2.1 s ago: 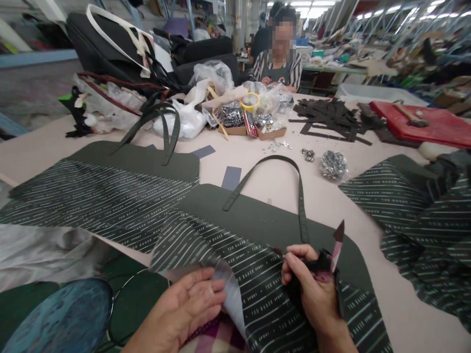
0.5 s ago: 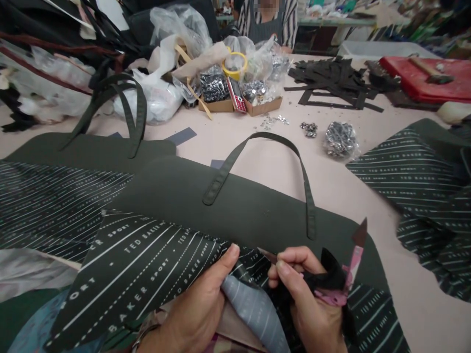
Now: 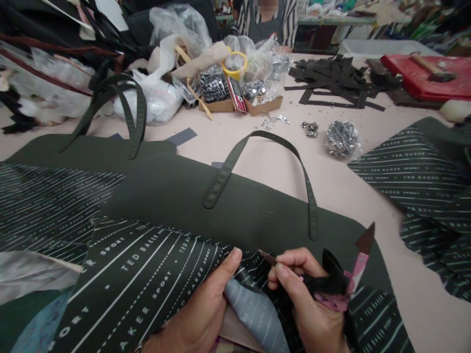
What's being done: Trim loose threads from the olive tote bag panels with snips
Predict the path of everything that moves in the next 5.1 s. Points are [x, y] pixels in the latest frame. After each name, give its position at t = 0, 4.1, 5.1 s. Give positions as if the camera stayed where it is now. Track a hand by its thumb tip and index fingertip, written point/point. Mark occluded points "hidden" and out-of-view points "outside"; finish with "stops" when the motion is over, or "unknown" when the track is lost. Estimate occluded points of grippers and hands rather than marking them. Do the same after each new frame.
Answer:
pink-handled snips with black cloth: [333, 288] hidden [305, 285]
olive tote panel with striped lining: [239, 250] [53, 192] [53, 192]
olive tote panel with striped lining: hidden [213, 271] [249, 255]
left hand: [243, 245]/[254, 254] [56, 259]/[69, 243] [209, 242]/[209, 235]

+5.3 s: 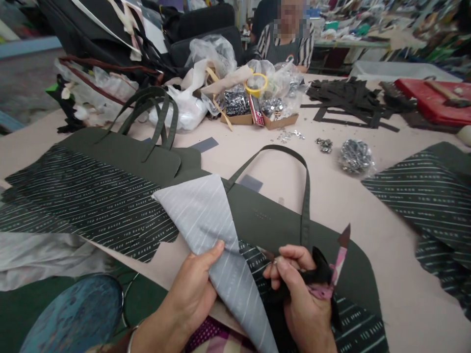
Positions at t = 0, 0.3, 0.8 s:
pink-handled snips with black cloth: [322, 280] [315, 282] [310, 282]
olive tote panel with striped lining: [265, 253] [257, 252] [254, 251]
right hand: [281, 256]/[281, 256] [275, 258]/[275, 259] [271, 259]/[271, 261]

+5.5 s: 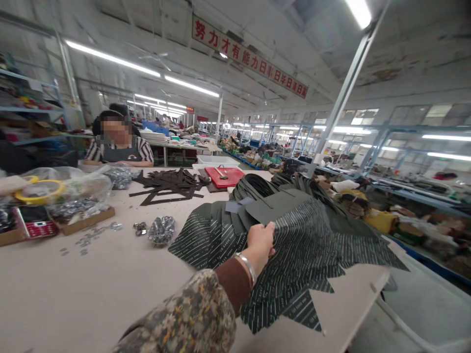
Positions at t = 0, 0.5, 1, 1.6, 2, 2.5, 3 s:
olive tote panel with striped lining: [298, 230] [153, 312] hidden outside hidden hidden hidden
left hand: [275, 222]/[275, 232] outside/[9, 255] unknown

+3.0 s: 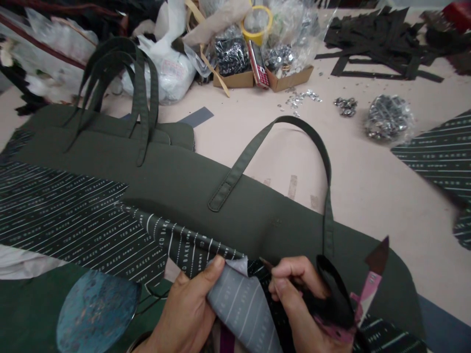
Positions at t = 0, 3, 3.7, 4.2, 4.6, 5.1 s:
pink-handled snips with black cloth: [336, 311] hidden hidden hidden outside outside
olive tote panel with striped lining: [261, 257] hidden hidden [121, 164] stops
olive tote panel with striped lining: hidden hidden hidden [367, 283] [346, 276] [357, 269]
left hand: [227, 253]/[222, 236] outside unknown

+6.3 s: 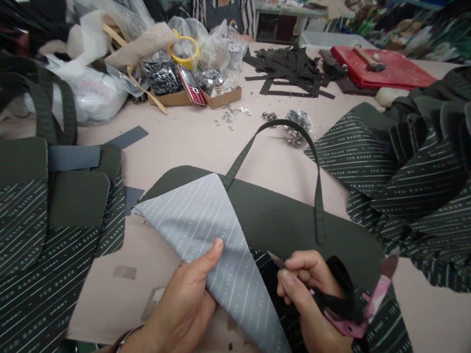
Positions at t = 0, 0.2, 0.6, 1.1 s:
pink-handled snips with black cloth: [344, 309] [338, 309] [332, 304] [323, 296]
right hand: [286, 268]/[288, 271] [278, 268]/[280, 270] [277, 265]/[277, 271] [271, 264]/[271, 270]

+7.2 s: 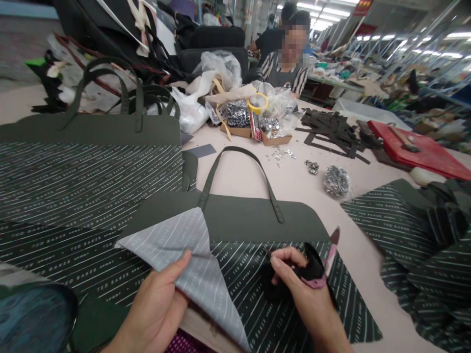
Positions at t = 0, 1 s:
pink-handled snips with black cloth: [315, 274] [293, 269]
olive tote panel with striped lining: [247, 255] [231, 256]
right hand: [276, 256]/[273, 266] [255, 254]/[258, 271]

